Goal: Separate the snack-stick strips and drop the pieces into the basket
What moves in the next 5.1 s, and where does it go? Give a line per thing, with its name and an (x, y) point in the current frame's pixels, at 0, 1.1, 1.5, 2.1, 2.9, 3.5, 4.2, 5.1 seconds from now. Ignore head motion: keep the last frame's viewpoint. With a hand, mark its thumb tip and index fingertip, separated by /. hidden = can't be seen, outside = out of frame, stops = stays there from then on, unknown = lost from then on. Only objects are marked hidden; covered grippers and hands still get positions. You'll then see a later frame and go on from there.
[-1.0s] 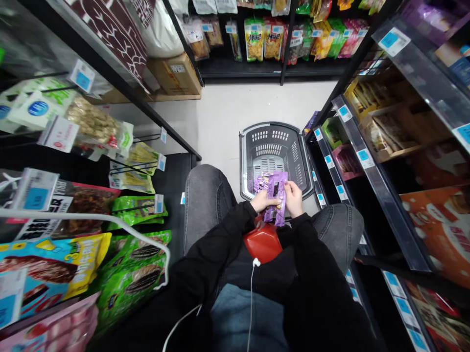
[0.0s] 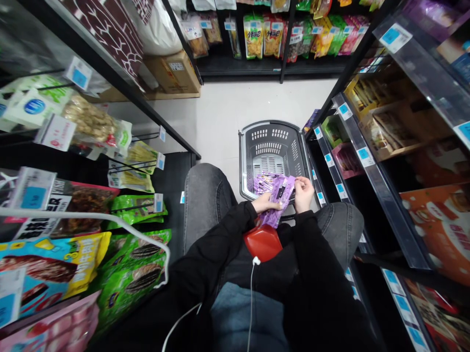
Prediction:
purple snack-stick strip: (278, 200) (271, 197) (272, 198) (253, 186) (258, 181) (260, 180) (254, 180) (271, 190)
single purple snack stick: hidden (292, 187) (295, 192) (303, 180) hidden hidden hidden hidden
left hand: (285, 209)/(283, 203) (283, 207)/(281, 202) (283, 211)/(283, 204) (261, 174)/(262, 177) (262, 178)/(259, 174) (273, 188)/(271, 183) (257, 176)/(256, 174) (277, 192)/(275, 188)
right hand: (297, 181)/(297, 180) (298, 180)/(300, 188) (309, 179)/(308, 182) (318, 178)/(318, 181) (274, 193)/(273, 188) (277, 189)/(274, 187) (272, 190)/(270, 189) (281, 183)/(280, 184)

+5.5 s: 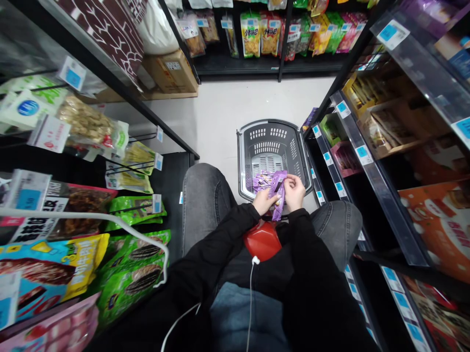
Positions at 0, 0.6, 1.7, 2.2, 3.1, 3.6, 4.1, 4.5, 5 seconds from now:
purple snack-stick strip: (277, 194) (280, 199) (274, 194) (257, 190) (256, 181) (261, 180) (262, 180) (261, 179) (259, 175)
single purple snack stick: hidden hidden (293, 187) (304, 180) hidden hidden hidden hidden hidden
left hand: (281, 197)/(278, 196) (286, 208)/(282, 203) (285, 208)/(285, 200) (263, 182)/(267, 183) (262, 177)/(263, 171) (275, 188)/(273, 182) (275, 189)/(275, 183) (274, 188)/(274, 181) (268, 185)/(270, 183)
right hand: (286, 180)/(286, 177) (297, 177)/(298, 176) (304, 177)/(305, 178) (318, 179)/(323, 182) (267, 197)/(266, 193) (275, 191)/(271, 188) (277, 189)/(272, 188) (276, 189)/(271, 187) (271, 190)/(269, 189)

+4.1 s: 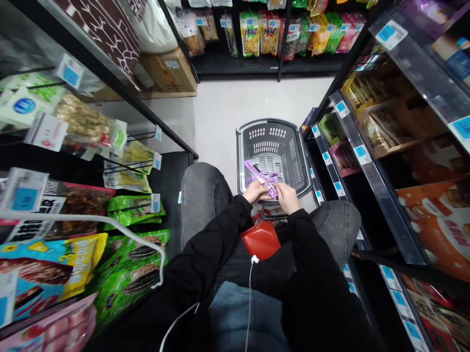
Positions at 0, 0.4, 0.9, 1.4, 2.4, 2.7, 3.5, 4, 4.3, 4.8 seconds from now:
purple snack-stick strip: (261, 179) (260, 178) (258, 175) (276, 183) (289, 190) (287, 186) (271, 178) (273, 185) stops
left hand: (274, 188)/(274, 182) (273, 188)/(273, 181) (267, 184)/(269, 182) (275, 197)/(275, 196) (286, 207)/(287, 201) (279, 199)/(282, 189) (260, 175)/(259, 168) (266, 190)/(262, 185) (269, 188)/(267, 182) (266, 184)/(262, 179)
right hand: (276, 188)/(271, 187) (275, 188)/(270, 187) (270, 189)/(268, 189) (278, 186)/(278, 183) (308, 176)/(306, 179) (310, 175)/(309, 178) (286, 185)/(290, 183) (284, 189)/(286, 185) stops

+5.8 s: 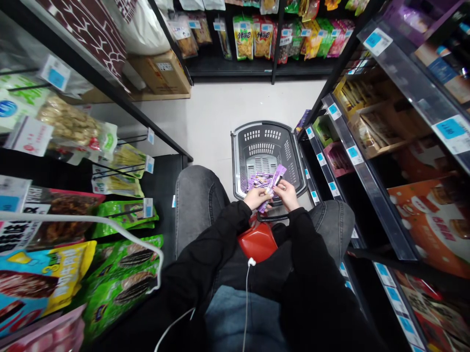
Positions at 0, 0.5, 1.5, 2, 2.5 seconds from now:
purple snack-stick strip: (272, 187) (278, 191) (285, 184) (278, 177) (262, 187)
left hand: (275, 197)/(272, 196) (280, 203)/(276, 203) (273, 192)/(271, 187) (251, 176)/(249, 171) (264, 206)/(266, 203)
right hand: (274, 186)/(275, 184) (287, 179)/(287, 179) (306, 176)/(305, 180) (297, 178)/(301, 179) (280, 181)/(283, 185)

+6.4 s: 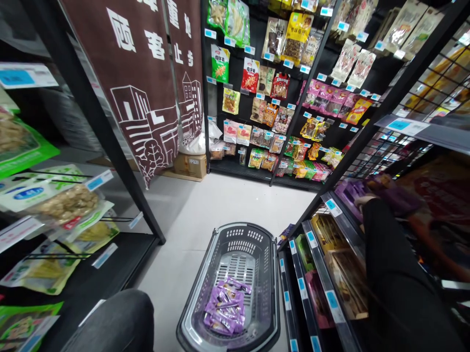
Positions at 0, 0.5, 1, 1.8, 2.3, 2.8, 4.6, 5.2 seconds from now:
gray shopping basket: hidden hidden (229, 296) (230, 313) stops
bunch of purple snack-stick strips: hidden (375, 180) (355, 212) outside outside outside outside outside

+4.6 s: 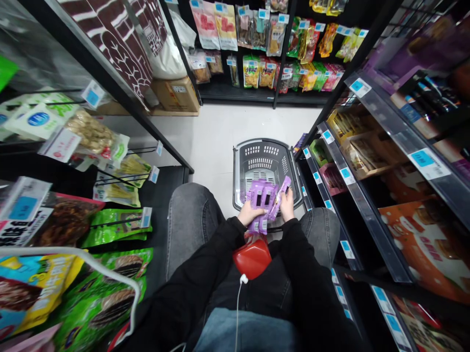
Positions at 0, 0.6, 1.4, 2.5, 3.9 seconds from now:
bunch of purple snack-stick strips: (263, 204) (256, 205) (252, 205) (254, 205) (248, 201)
left hand: (266, 211)/(265, 204) (262, 205)/(246, 182) (256, 198)/(259, 197) (259, 198)/(257, 205) (250, 192)/(250, 200)
right hand: (282, 192)/(282, 186) (260, 199)/(262, 195) (261, 199)/(262, 190) (262, 199)/(261, 199) (266, 208)/(262, 201)

